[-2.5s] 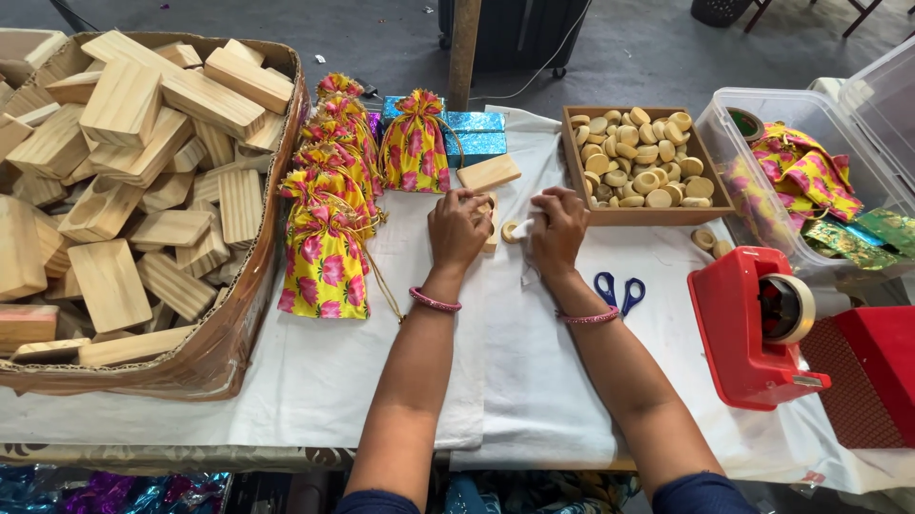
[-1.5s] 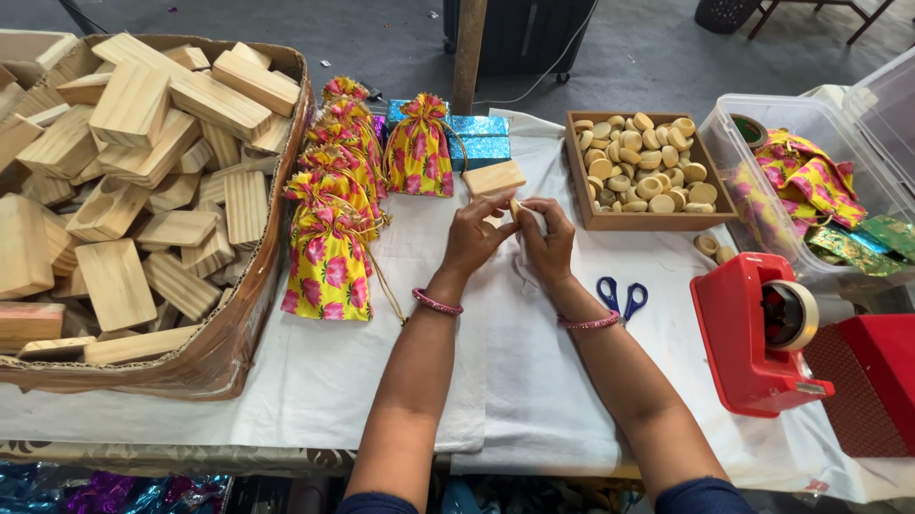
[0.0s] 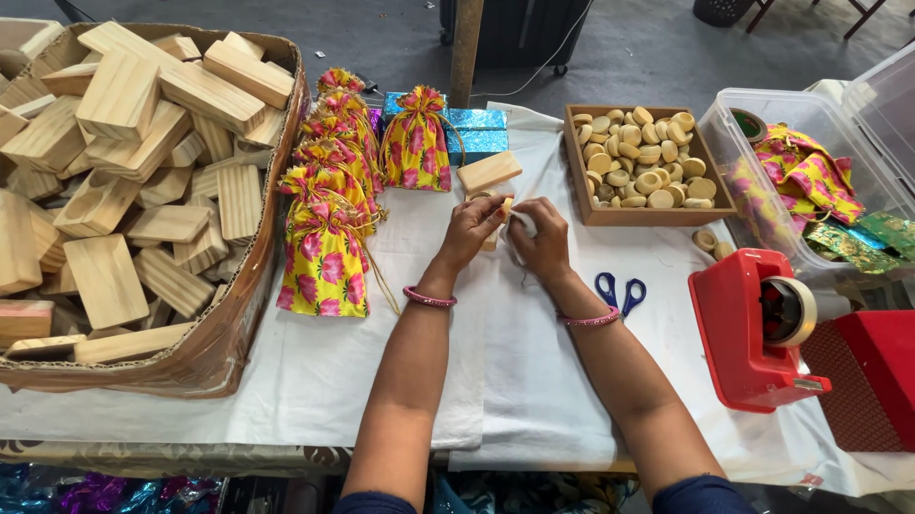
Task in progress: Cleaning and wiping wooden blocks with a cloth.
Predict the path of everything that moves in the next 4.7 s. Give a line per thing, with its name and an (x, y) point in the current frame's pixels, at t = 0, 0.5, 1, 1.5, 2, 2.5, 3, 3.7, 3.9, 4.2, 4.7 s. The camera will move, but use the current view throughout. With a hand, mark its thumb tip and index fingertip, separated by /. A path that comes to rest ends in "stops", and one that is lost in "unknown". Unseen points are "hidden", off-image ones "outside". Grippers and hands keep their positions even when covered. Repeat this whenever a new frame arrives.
small white cloth: (520, 224) (522, 221) (520, 213) (507, 206) (514, 198) (503, 179) (516, 178) (529, 190) (528, 190) (527, 209) (526, 175)

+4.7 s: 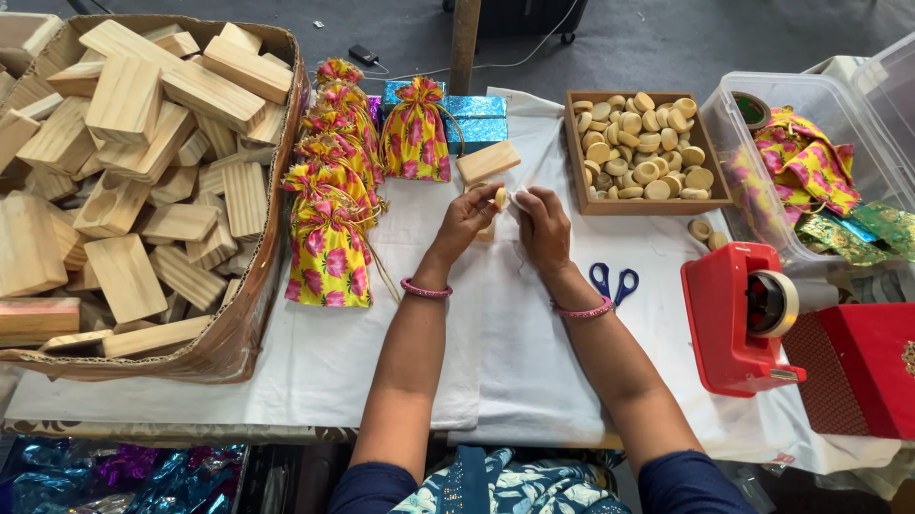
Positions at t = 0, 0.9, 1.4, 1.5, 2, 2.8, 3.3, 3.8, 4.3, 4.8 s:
small round wooden cup: (500, 197) (501, 201) (492, 192) (484, 191) (486, 223) (493, 222) hidden hidden hidden hidden
small white cloth: (518, 204) (518, 206) (503, 214) (513, 221) (523, 218) (510, 263) (510, 263) (486, 224) (462, 194) (468, 197)
flat wooden block lid: (488, 161) (488, 161) (488, 161) (488, 161) (488, 161) (497, 183) (495, 204) (480, 190) (473, 196) (479, 205)
left hand: (498, 205)/(503, 185) (497, 211)/(501, 186) (489, 204)/(490, 176) (484, 201)/(480, 177) (487, 224)/(488, 213) (520, 247)/(465, 162) (464, 190)/(464, 177) (459, 190)/(480, 181) (458, 189)/(480, 184) (464, 188)/(493, 185)
right hand: (518, 208)/(516, 197) (518, 204)/(516, 188) (507, 215)/(503, 202) (517, 215)/(512, 207) (540, 205)/(537, 195) (520, 187)/(520, 177) (519, 212)/(516, 191) (505, 187)/(512, 172) (477, 185)/(480, 168) (491, 202)/(487, 182)

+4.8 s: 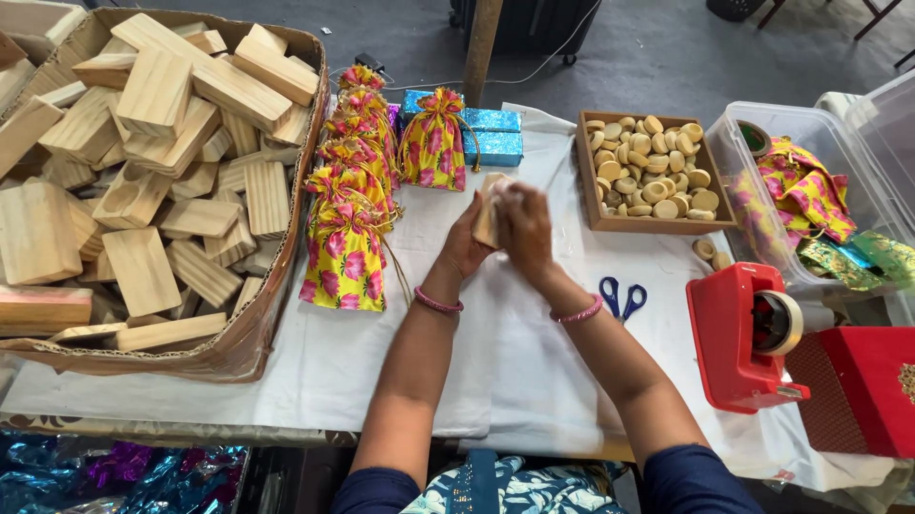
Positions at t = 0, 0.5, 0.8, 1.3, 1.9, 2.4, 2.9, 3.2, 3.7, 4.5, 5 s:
small white cloth: (500, 194) (487, 188) (484, 184) (489, 221) (521, 202) (525, 189) (503, 194) (490, 230) (485, 229) (483, 239) (487, 231)
flat wooden block lid: (490, 210) (485, 210) (486, 206) (490, 196) (493, 209) (503, 230) (481, 210) (469, 206) (474, 201) (471, 211) (478, 212)
wooden block with round recesses: (485, 218) (480, 218) (481, 213) (483, 206) (485, 214) (497, 234) (474, 216) (463, 213) (466, 208) (464, 215) (468, 218)
left hand: (473, 194)/(500, 192) (463, 192)/(492, 189) (447, 188)/(484, 173) (478, 199)/(488, 181) (473, 197)/(491, 184) (500, 211)/(512, 197) (471, 198)/(479, 186) (460, 199)/(460, 182) (450, 194)/(461, 180) (449, 201)/(464, 184) (460, 203)/(473, 187)
right hand: (501, 208)/(499, 188) (483, 202)/(483, 187) (490, 206)/(486, 189) (503, 227)/(495, 215) (520, 194)/(523, 172) (518, 187)/(519, 165) (486, 210)/(499, 181) (488, 233)/(489, 220) (477, 251)/(472, 233) (481, 255)/(473, 240) (488, 246)/(480, 226)

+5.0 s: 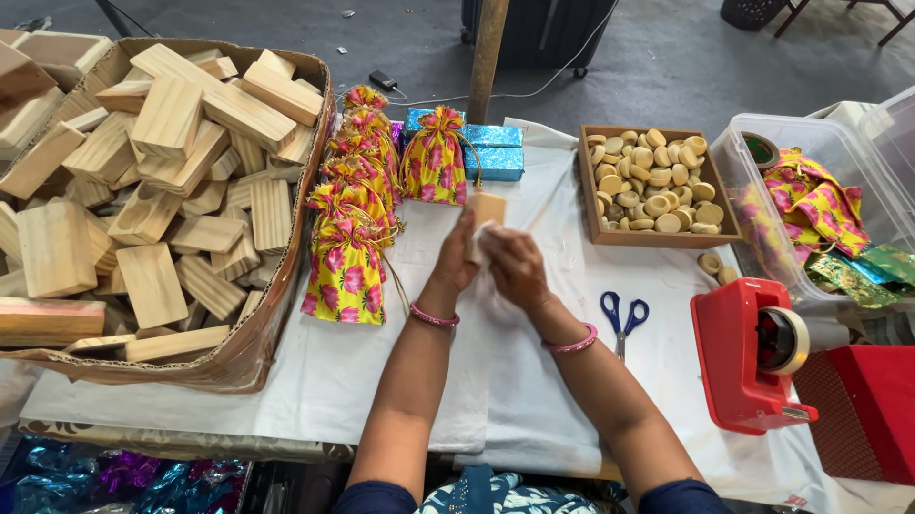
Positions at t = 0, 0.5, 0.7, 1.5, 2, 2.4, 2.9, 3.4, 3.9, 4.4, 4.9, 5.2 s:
small white cloth: (486, 240) (477, 222) (472, 253) (503, 269) (539, 222) (520, 246) (505, 273) (503, 280) (499, 240) (476, 244) (467, 252) (469, 267)
flat wooden block lid: (486, 220) (488, 218) (479, 220) (491, 229) (505, 248) (496, 253) (488, 232) (478, 223) (478, 225) (484, 219) (484, 219) (466, 223)
wooden block with round recesses: (478, 226) (477, 221) (469, 226) (484, 232) (497, 250) (490, 256) (481, 235) (470, 227) (471, 229) (476, 224) (475, 223) (456, 229)
left hand: (469, 211)/(482, 195) (449, 205)/(486, 201) (455, 205)/(472, 197) (483, 214)/(494, 201) (502, 233)/(515, 230) (500, 233)/(511, 220) (477, 220)/(482, 195) (462, 214)/(477, 202) (470, 213)/(473, 203) (462, 204)/(474, 190) (461, 204)/(482, 191) (434, 202)/(469, 197)
right hand: (496, 253)/(488, 233) (472, 251)/(473, 227) (469, 279)/(470, 275) (502, 242)/(515, 207) (546, 220)/(553, 191) (505, 227)/(523, 214) (498, 237)/(494, 226) (486, 244)/(493, 243) (494, 241)/(508, 208) (476, 257)/(480, 227) (463, 264)/(463, 235) (473, 278)/(464, 264)

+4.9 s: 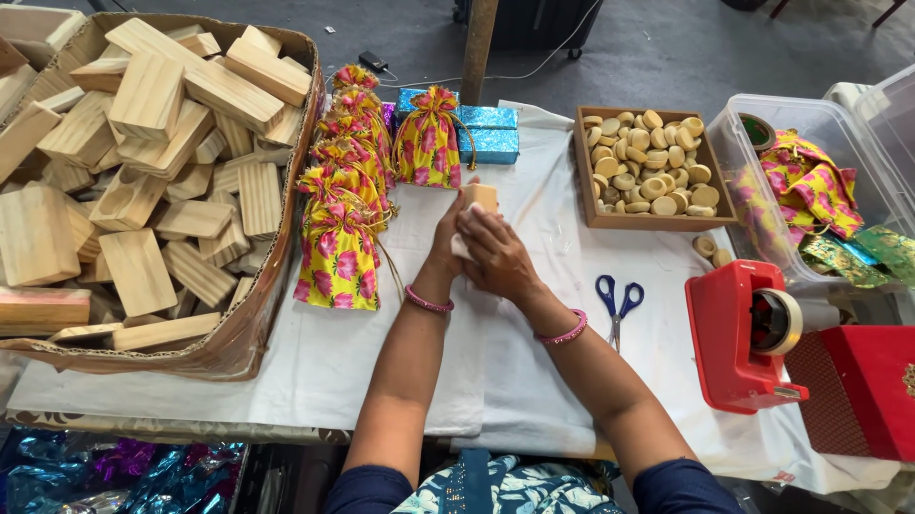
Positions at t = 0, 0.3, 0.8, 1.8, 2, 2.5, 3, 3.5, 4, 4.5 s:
small white cloth: (465, 240) (467, 256) (472, 239) (496, 267) (506, 240) (505, 245) (502, 257) (500, 281) (486, 258) (475, 266)
flat wooden block lid: (482, 207) (464, 211) (473, 210) (468, 213) (488, 232) (487, 228) (471, 215) (461, 206) (458, 210) (483, 213)
wooden block with round recesses: (473, 211) (454, 217) (465, 215) (460, 216) (481, 234) (478, 229) (463, 219) (454, 212) (453, 216) (474, 218)
left hand: (458, 192)/(480, 178) (431, 189)/(467, 184) (459, 195)/(474, 178) (445, 194)/(459, 181) (485, 207)/(499, 189) (484, 209)/(495, 189) (452, 198)/(468, 185) (442, 193)/(457, 178) (448, 197)/(445, 172) (467, 197)/(462, 179)
right hand: (461, 252)/(461, 223) (471, 267)/(461, 253) (477, 253)/(472, 222) (498, 241)/(493, 227) (509, 227)/(510, 206) (508, 234)/(500, 204) (505, 227)/(500, 210) (503, 231)/(494, 231) (489, 252)/(479, 228) (475, 256)/(471, 248)

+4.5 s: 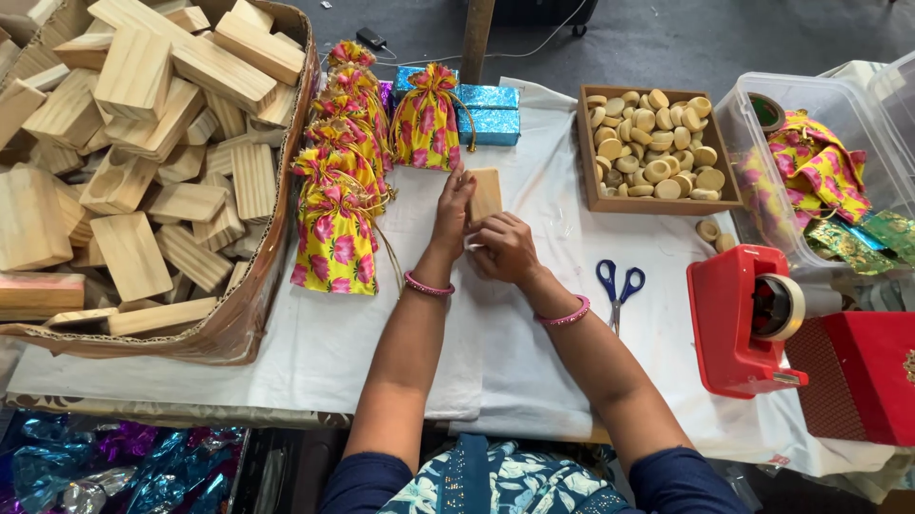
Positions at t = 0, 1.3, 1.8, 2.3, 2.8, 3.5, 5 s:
small white cloth: (478, 251) (485, 205) (477, 224) (465, 222) (494, 239) (508, 254) (514, 281)
flat wooden block lid: (485, 197) (477, 188) (461, 188) (454, 191) (472, 185) (479, 198) (499, 223)
wooden block with round recesses: (476, 203) (470, 196) (456, 196) (448, 198) (468, 204) (475, 204) (493, 227)
left hand: (470, 181)/(463, 163) (464, 176)/(469, 168) (426, 168)/(461, 160) (430, 173)/(446, 163) (446, 178)/(461, 168) (464, 179)/(460, 155) (492, 190)/(509, 199)
right hand: (478, 241)/(473, 233) (489, 211)/(502, 175) (481, 239)/(476, 226) (468, 241)/(461, 232) (511, 220)/(504, 202) (525, 211)/(520, 205) (732, 81)/(733, 63)

